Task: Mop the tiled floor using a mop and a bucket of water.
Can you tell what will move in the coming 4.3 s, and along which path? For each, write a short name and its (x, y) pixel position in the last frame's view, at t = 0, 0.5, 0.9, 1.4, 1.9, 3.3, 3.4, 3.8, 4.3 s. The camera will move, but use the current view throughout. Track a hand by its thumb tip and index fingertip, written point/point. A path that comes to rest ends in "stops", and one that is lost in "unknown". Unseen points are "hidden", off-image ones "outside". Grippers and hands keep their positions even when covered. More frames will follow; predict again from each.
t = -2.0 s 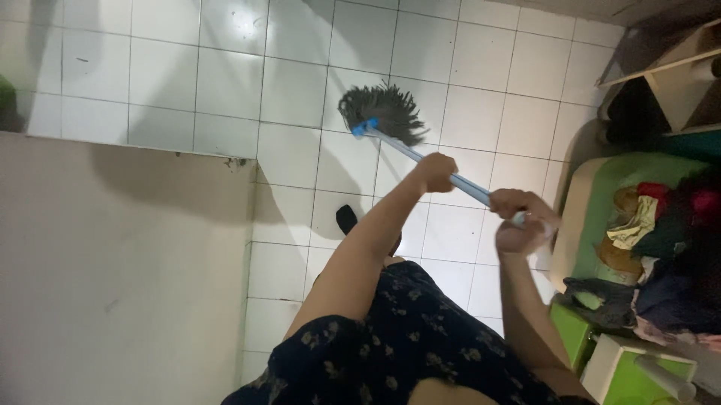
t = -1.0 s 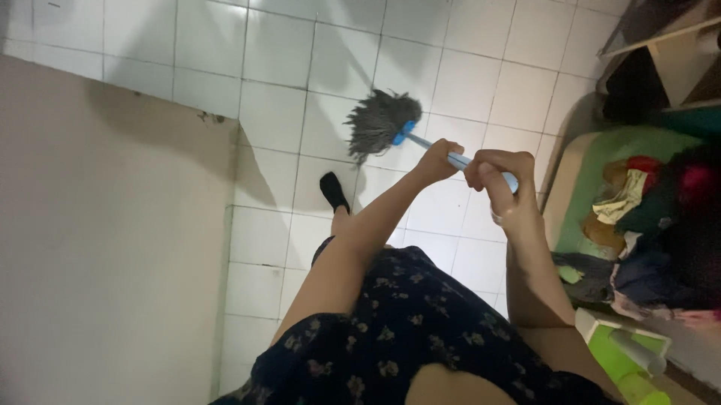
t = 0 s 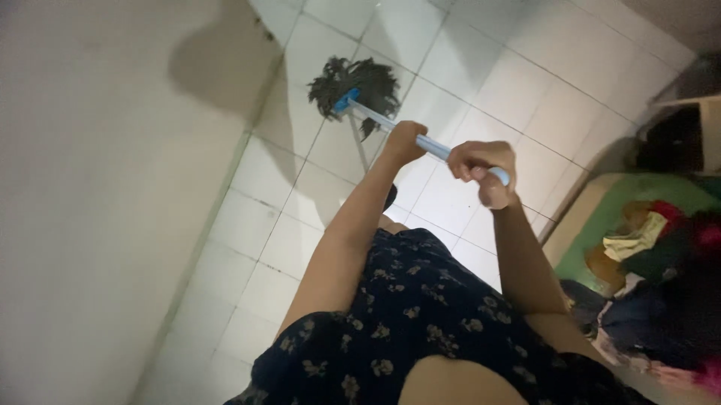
grey string mop with blue connector: (349, 101) (248, 167) (193, 258) (144, 309) (200, 341) (212, 333) (217, 316) (214, 342) outside
left hand: (423, 144)/(420, 141) (362, 175)/(358, 175) (299, 207)/(297, 209) (266, 256)/(262, 255) (305, 257)/(306, 256) (291, 252)/(289, 251) (292, 245)/(292, 245) (284, 261)/(287, 264) (234, 343)/(228, 343)
right hand: (475, 169)/(466, 178) (366, 219)/(378, 223) (262, 252)/(280, 252) (243, 326)/(261, 317) (275, 306)/(287, 307) outside/(220, 396) (200, 404)/(217, 391) (215, 386)/(241, 366) outside

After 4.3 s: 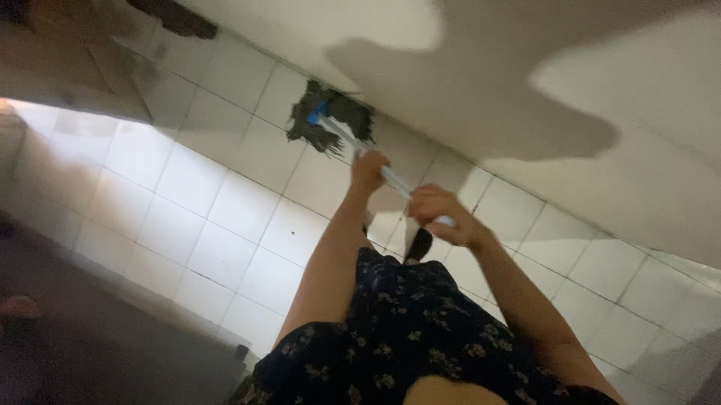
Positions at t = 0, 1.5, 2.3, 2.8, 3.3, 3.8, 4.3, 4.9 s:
grey string mop with blue connector: (320, 116) (322, 169) (160, 98) (286, 183) (147, 65) outside outside outside
left hand: (384, 171)/(387, 167) (409, 238)/(410, 230) (252, 172)/(251, 156) (354, 243)/(352, 241) (270, 149)/(273, 140) (135, 65)/(129, 65) (110, 58)/(105, 63) (66, 47)/(58, 39)
right hand: (428, 227)/(428, 227) (465, 321)/(451, 326) (220, 214)/(228, 225) (278, 312)/(279, 323) (111, 162)/(157, 166) outside/(30, 79) outside/(2, 66) outside

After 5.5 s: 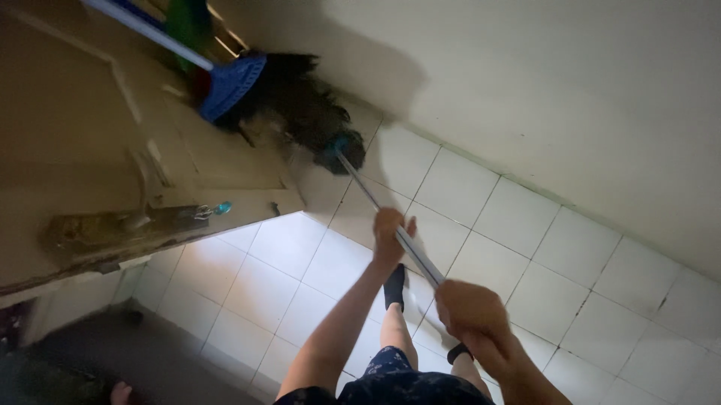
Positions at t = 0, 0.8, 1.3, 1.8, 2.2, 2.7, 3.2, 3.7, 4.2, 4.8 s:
grey string mop with blue connector: (339, 152) (289, 92) (461, 200) (613, 269) (486, 205) (357, 156) (554, 283) outside outside (451, 270)
left hand: (415, 218)/(403, 230) (338, 188)/(342, 178) (524, 280)/(498, 266) (601, 350)/(599, 351) (510, 287)/(510, 282) (392, 241)/(391, 222) (567, 324)/(555, 315) outside outside (437, 294)/(434, 285)
right hand: (459, 338)/(467, 337) (379, 253)/(384, 253) outside outside outside (453, 316)/(447, 320) outside outside outside outside

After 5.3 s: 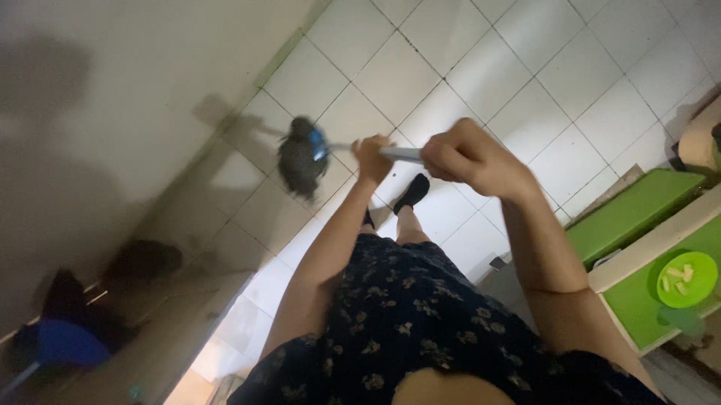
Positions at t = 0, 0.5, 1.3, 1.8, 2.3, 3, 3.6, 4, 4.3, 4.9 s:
grey string mop with blue connector: (320, 146) outside (309, 184) (464, 82) outside outside outside (576, 38) (488, 20) (518, 85)
left hand: (395, 145)/(390, 153) (479, 101)/(472, 96) (375, 179)/(370, 176) (497, 116)/(483, 123) (508, 93)/(520, 65) (564, 77)/(547, 84) (579, 100)/(591, 92) (599, 139)/(590, 136) (513, 111)/(504, 113) (566, 153)/(564, 146)
right hand: (430, 151)/(454, 181) (483, 148)/(485, 162) (454, 144)/(465, 169) (618, 102)/(632, 144) (530, 94)/(532, 106) (587, 80)/(576, 99) (668, 122)/(644, 139) outside (663, 140)/(615, 170) outside

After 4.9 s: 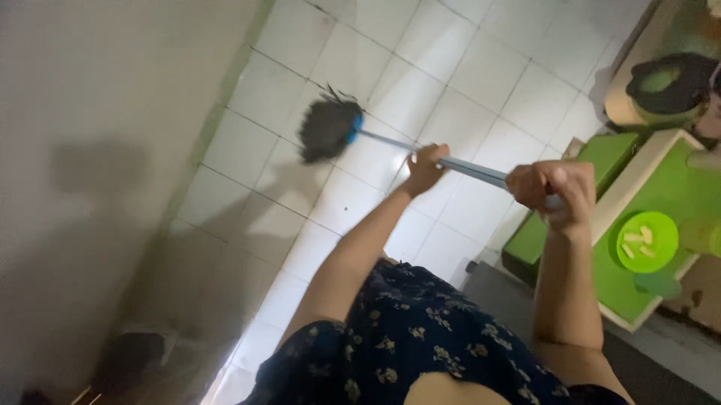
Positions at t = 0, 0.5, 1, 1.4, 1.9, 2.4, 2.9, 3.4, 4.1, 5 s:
grey string mop with blue connector: (356, 129) (314, 184) (215, 271) (314, 259) (401, 209) (315, 333) (282, 372) (372, 242) (299, 341) (461, 299)
left hand: (450, 166)/(445, 160) (413, 168)/(406, 161) (318, 234)/(306, 228) (397, 199)/(389, 211) (458, 190)/(452, 189) (373, 245)/(363, 235) (337, 273)/(333, 276) (412, 232)/(403, 234) (375, 273)/(369, 266) (505, 274)/(491, 279)
right hand: (562, 168)/(546, 203) (530, 170)/(500, 185) (340, 243)/(356, 272) (466, 235)/(476, 262) (519, 272)/(527, 279) (412, 283)/(429, 291) (355, 358)/(379, 367) (389, 356)/(402, 358) (438, 347)/(440, 358) outside

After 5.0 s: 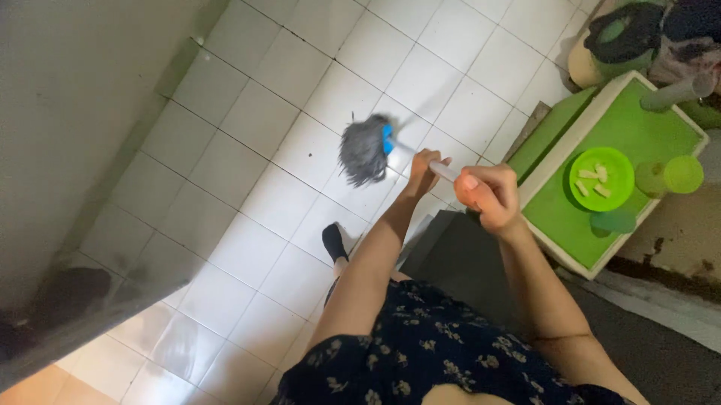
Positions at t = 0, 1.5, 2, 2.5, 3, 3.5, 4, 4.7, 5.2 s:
grey string mop with blue connector: (389, 139) (206, 287) (364, 191) (378, 210) (295, 264) (432, 199) (458, 203) (433, 192) (396, 200)
left hand: (450, 159)/(436, 165) (298, 251)/(294, 256) (419, 206)/(405, 212) (455, 219)/(448, 220) (381, 248)/(381, 250) (477, 230)/(476, 224) (510, 238)/(492, 240) (481, 232)/(482, 227) (474, 225)/(473, 222)
right hand: (465, 180)/(476, 209) (292, 298)/(312, 312) (381, 297)/(394, 297) (513, 279)/(499, 284) (459, 264)/(459, 281) (501, 285)/(490, 290) (553, 312)/(533, 312) (534, 295)/(516, 297) (541, 316)/(529, 319)

